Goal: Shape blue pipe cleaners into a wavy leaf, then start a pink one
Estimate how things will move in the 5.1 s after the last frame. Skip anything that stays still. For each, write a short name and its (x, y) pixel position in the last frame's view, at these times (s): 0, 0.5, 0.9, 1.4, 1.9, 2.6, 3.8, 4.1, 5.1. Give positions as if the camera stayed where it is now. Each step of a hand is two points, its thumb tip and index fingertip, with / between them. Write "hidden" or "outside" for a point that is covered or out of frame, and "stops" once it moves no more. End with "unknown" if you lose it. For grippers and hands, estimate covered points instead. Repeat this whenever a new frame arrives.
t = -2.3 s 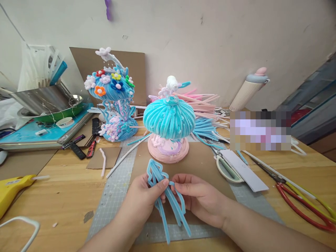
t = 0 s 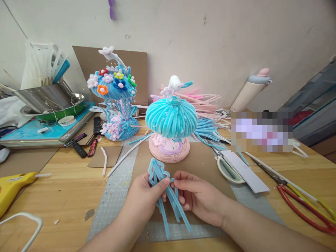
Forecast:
blue pipe cleaner bundle: (166, 193) (167, 195) (166, 192) (165, 185) (163, 187) (164, 189) (165, 190) stops
left hand: (172, 178)/(166, 188) (174, 178)/(169, 191) (170, 176)/(167, 188) (175, 179)/(173, 184) (171, 175)/(171, 185) (172, 178)/(173, 187) (171, 176)/(168, 189) stops
right hand: (175, 184)/(176, 183) (176, 181)/(177, 192) (175, 182)/(175, 192) (175, 177)/(174, 188) (176, 183)/(174, 188) (175, 186)/(176, 193) (176, 186)/(180, 194) (175, 187)/(180, 195) (174, 187)/(170, 195)

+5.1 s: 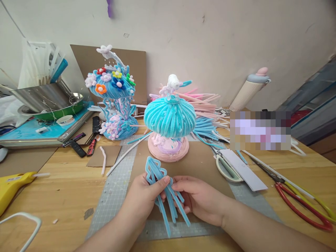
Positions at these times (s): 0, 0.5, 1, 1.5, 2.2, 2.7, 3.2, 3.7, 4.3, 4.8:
blue pipe cleaner bundle: (165, 190) (165, 185) (162, 184) (160, 183) (161, 185) (159, 181) (160, 181) (159, 180) (159, 182) (160, 183)
left hand: (170, 175)/(165, 188) (175, 180)/(173, 182) (172, 178)/(170, 186) (170, 176)/(166, 184) (170, 177)/(167, 188) (170, 176)/(167, 183) (172, 180)/(175, 183) (172, 178)/(171, 185) (171, 176)/(171, 188) (172, 178)/(173, 189)
right hand: (172, 186)/(169, 194) (173, 180)/(172, 187) (173, 184)/(173, 191) (172, 188)/(172, 190) (173, 188)/(174, 190) (173, 181)/(172, 185) (174, 180)/(173, 185) (174, 189)/(171, 189) (172, 187)/(172, 193) (173, 189)/(174, 194)

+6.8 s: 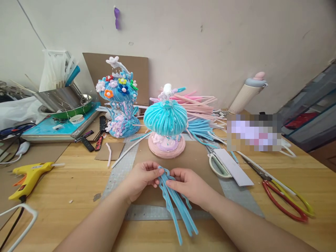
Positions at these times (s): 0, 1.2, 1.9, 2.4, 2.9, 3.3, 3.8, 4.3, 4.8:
blue pipe cleaner bundle: (175, 200) (172, 191) (173, 190) (181, 194) (174, 194) (176, 196) (175, 196) (172, 194) (169, 188)
left hand: (165, 169)/(162, 172) (170, 175)/(167, 173) (166, 169)/(166, 168) (166, 169)/(166, 170) (166, 173)/(167, 175) (166, 170)/(167, 175) (168, 172)/(167, 173) (170, 181)/(167, 179) (171, 174)/(163, 174)
right hand: (165, 181)/(165, 183) (168, 176)/(166, 178) (170, 172)/(169, 172) (170, 178)/(167, 179) (169, 174)/(170, 176) (170, 176)/(170, 183) (168, 179)/(169, 181) (167, 177)/(169, 179) (170, 173)/(165, 175)

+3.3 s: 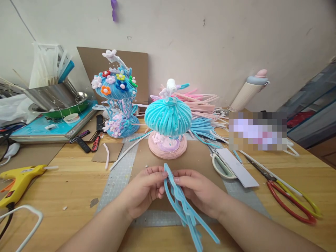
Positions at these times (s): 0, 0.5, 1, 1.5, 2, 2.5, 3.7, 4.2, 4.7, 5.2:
blue pipe cleaner bundle: (182, 202) (180, 201) (177, 199) (174, 194) (172, 201) (173, 202) (170, 201) (168, 192) (165, 189) (163, 186)
left hand: (169, 173)/(170, 178) (172, 175)/(170, 176) (174, 185)/(170, 183) (175, 178)/(167, 177) (173, 177)/(170, 178) (173, 180)/(174, 180) (168, 176)/(169, 182) (163, 169)/(165, 175) (160, 164)/(161, 170) (157, 163)/(158, 167)
right hand: (174, 179)/(174, 187) (172, 182)/(173, 185) (170, 180)/(173, 182) (174, 177)/(168, 178) (171, 182)/(171, 189) (170, 183)/(172, 186) (171, 199)/(169, 202) (173, 203)/(160, 198) (168, 192)/(162, 188) (172, 188)/(167, 195)

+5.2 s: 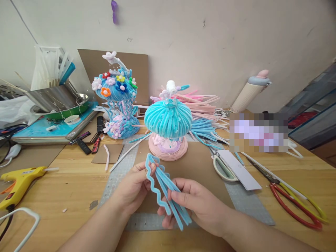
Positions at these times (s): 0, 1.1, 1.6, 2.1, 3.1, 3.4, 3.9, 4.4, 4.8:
blue pipe cleaner bundle: (163, 189) (168, 193) (178, 176) (180, 176) (169, 183) (170, 183) (176, 184) (177, 182) (176, 180)
left hand: (157, 165)/(158, 170) (162, 170)/(165, 176) (168, 172)/(168, 172) (173, 178)/(169, 181) (159, 168)/(157, 171) (159, 168)/(157, 175) (164, 181)/(164, 187) (165, 174)/(161, 189) (160, 167)/(155, 185)
right hand: (172, 191)/(167, 198) (171, 184)/(166, 200) (178, 172)/(174, 185) (178, 170)/(172, 175) (169, 185)/(166, 195) (172, 182)/(173, 197) (180, 182)/(185, 196) (181, 181)/(187, 197) (180, 181)/(183, 194)

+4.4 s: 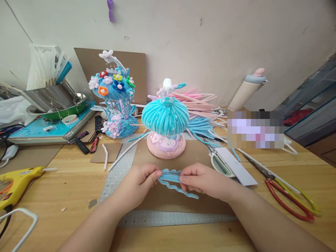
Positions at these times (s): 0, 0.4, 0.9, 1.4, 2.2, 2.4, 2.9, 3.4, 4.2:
blue pipe cleaner bundle: (174, 179) (173, 177) (169, 172) (165, 165) (162, 162) (162, 162) (159, 166) stops
left hand: (162, 171)/(159, 186) (158, 165)/(153, 183) (152, 159)/(150, 175) (147, 154)/(145, 168) (170, 172)/(168, 177) (169, 172)/(168, 177) (169, 178)/(169, 181) stops
right hand: (178, 178)/(185, 193) (178, 178)/(181, 190) (179, 181)/(180, 189) (177, 172)/(182, 183) (172, 172)/(171, 183) (172, 178)/(170, 186) (172, 178)/(170, 187) (172, 179)/(169, 190) (170, 181)/(168, 190)

